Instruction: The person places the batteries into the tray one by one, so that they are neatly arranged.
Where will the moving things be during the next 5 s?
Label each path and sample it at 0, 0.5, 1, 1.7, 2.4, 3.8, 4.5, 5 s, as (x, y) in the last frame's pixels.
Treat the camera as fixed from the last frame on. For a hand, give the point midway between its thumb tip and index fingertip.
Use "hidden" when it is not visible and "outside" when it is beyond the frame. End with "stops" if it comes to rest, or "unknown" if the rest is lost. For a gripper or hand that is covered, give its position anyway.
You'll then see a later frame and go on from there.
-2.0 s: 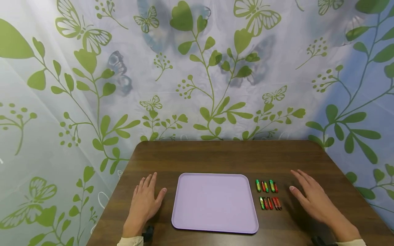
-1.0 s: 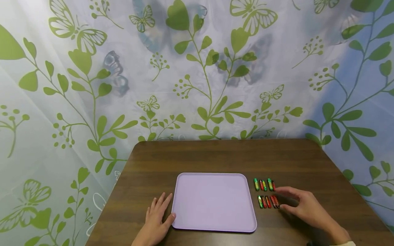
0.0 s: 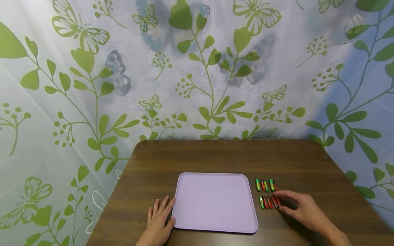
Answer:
red and black battery: (278, 202) (258, 192) (232, 185) (201, 186) (181, 195) (178, 198) stops
right hand: (279, 202) (261, 194) (234, 186) (202, 187) (181, 196) (200, 192) (226, 189) (248, 188)

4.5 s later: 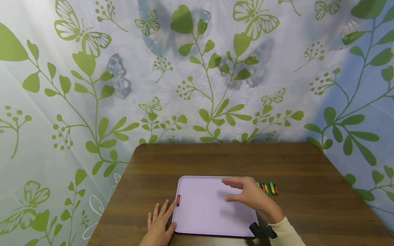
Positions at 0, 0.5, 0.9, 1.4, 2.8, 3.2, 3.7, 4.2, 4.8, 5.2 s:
red and black battery: (276, 206) (276, 206) (276, 206) (276, 206) (273, 200) (259, 192) (240, 186) (222, 184) (202, 190) (193, 193)
right hand: (226, 191) (249, 190) (266, 193) (277, 201) (275, 202) (261, 194) (242, 187) (223, 186) (204, 192) (194, 195)

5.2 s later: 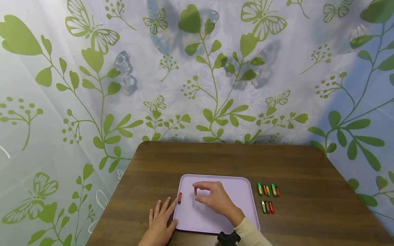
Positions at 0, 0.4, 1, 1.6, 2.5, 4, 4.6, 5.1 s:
red and black battery: (195, 191) (187, 195) (183, 197) stops
red and black battery: (272, 207) (272, 207) (272, 207) (272, 207) (272, 207) (272, 207) (271, 205) (267, 195)
right hand: (197, 193) (188, 197) (183, 200) (198, 194) (238, 190) (271, 205) (272, 205) (268, 197)

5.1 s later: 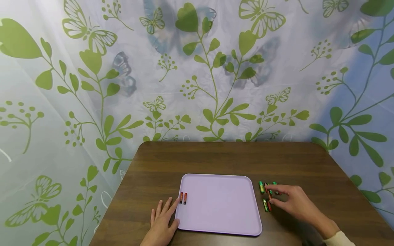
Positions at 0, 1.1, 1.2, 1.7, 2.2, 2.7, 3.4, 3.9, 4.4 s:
red and black battery: (270, 194) (228, 180) (225, 181) (210, 185) (199, 190) (191, 197) (188, 198) stops
right hand: (271, 196) (230, 182) (227, 182) (212, 187) (200, 192) (191, 198) (188, 199) (199, 199) (221, 198)

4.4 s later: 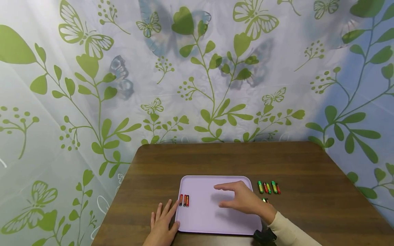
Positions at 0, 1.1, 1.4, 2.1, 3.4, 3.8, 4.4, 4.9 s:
red and black battery: (269, 204) (269, 204) (269, 204) (269, 204) (247, 203) (229, 199) (212, 195) (197, 196)
right hand: (219, 198) (260, 201) (267, 203) (270, 205) (249, 204) (231, 200) (214, 196) (199, 196)

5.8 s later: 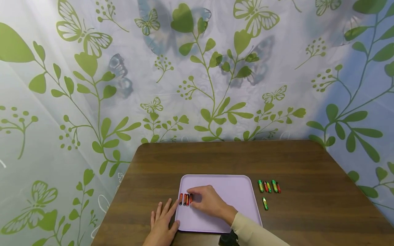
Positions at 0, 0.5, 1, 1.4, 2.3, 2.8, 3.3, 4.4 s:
right hand: (192, 199) (187, 200) (192, 198) (201, 196) (237, 193) (253, 196) (262, 201) (267, 203)

